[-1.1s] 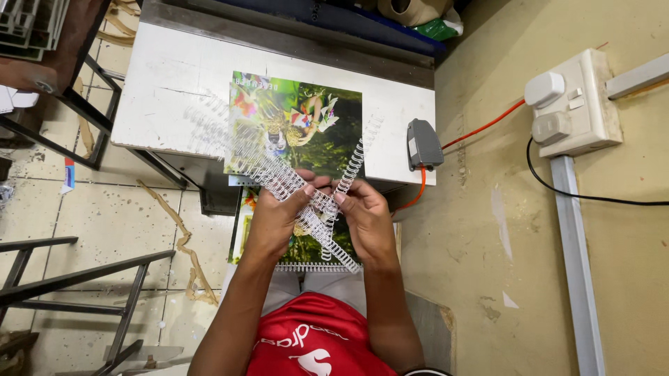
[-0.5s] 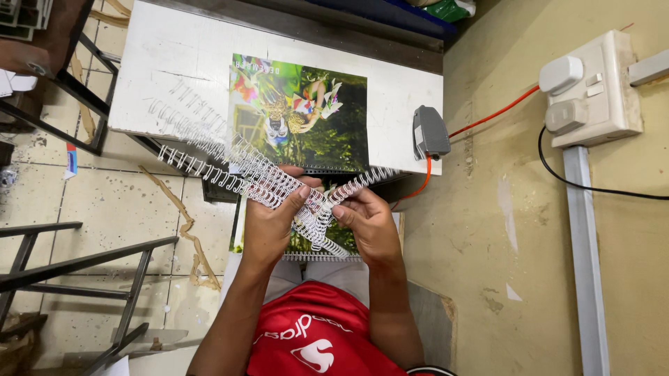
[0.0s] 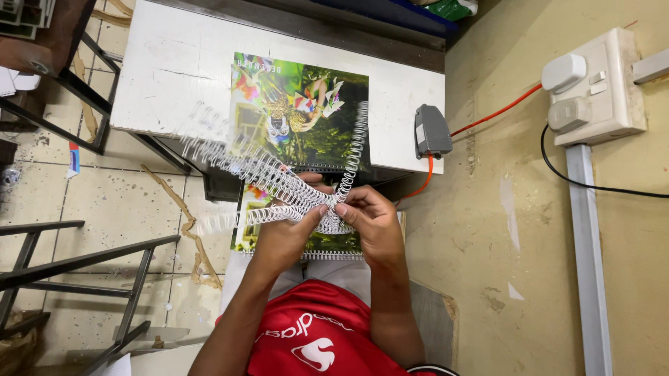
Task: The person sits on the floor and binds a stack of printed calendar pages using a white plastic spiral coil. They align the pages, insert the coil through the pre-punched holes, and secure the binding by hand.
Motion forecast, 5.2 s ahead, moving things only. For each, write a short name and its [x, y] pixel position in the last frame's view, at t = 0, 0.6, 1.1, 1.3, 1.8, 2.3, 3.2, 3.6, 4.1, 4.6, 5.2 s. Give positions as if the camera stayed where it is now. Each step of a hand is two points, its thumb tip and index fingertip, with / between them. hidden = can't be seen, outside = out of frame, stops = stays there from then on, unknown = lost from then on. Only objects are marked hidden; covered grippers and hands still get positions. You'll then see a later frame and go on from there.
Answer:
bunch of white spiral binding coils: [293, 196] [277, 199] [271, 200] [268, 202] [278, 199] [266, 183] [271, 191] [280, 198] [282, 203] [268, 212] [265, 215]
left hand: [325, 205]/[318, 180] [308, 198]/[297, 181] [305, 200]/[295, 185] [302, 198]/[292, 185] [289, 199]/[276, 168] [293, 193]/[269, 160] [305, 214]/[282, 165] [310, 216]/[289, 174] [313, 221]/[304, 196] [308, 224]/[294, 202] [302, 227]/[290, 204]
right hand: [338, 207]/[342, 200] [336, 216]/[338, 200] [339, 222]/[337, 203] [333, 225]/[332, 203] [353, 213]/[353, 205] [328, 222]/[329, 212] [356, 224]/[337, 236] [350, 232]/[339, 233] [353, 233]/[340, 241] [342, 251]/[341, 232] [346, 251]/[339, 236]

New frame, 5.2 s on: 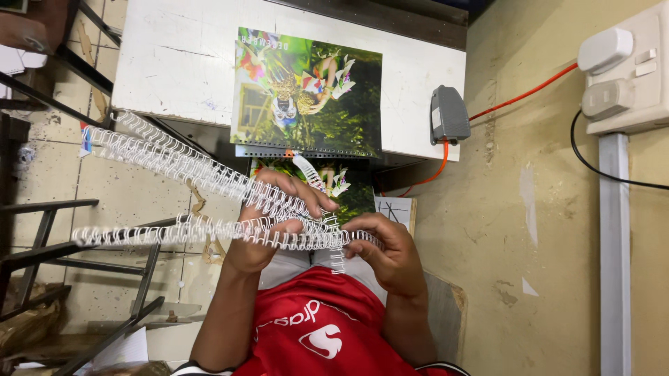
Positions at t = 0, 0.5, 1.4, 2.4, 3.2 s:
bunch of white spiral binding coils: [267, 203] [287, 185] [299, 194] [295, 198] [305, 191]
left hand: [304, 217]/[293, 193] [336, 218]/[331, 196] [331, 221]/[326, 204] [323, 203]/[327, 193] [327, 205]/[329, 193]
right hand: [352, 242]/[345, 226] [313, 230]/[315, 208] [341, 215]/[355, 201] [338, 206]/[348, 192] [341, 206]/[346, 194]

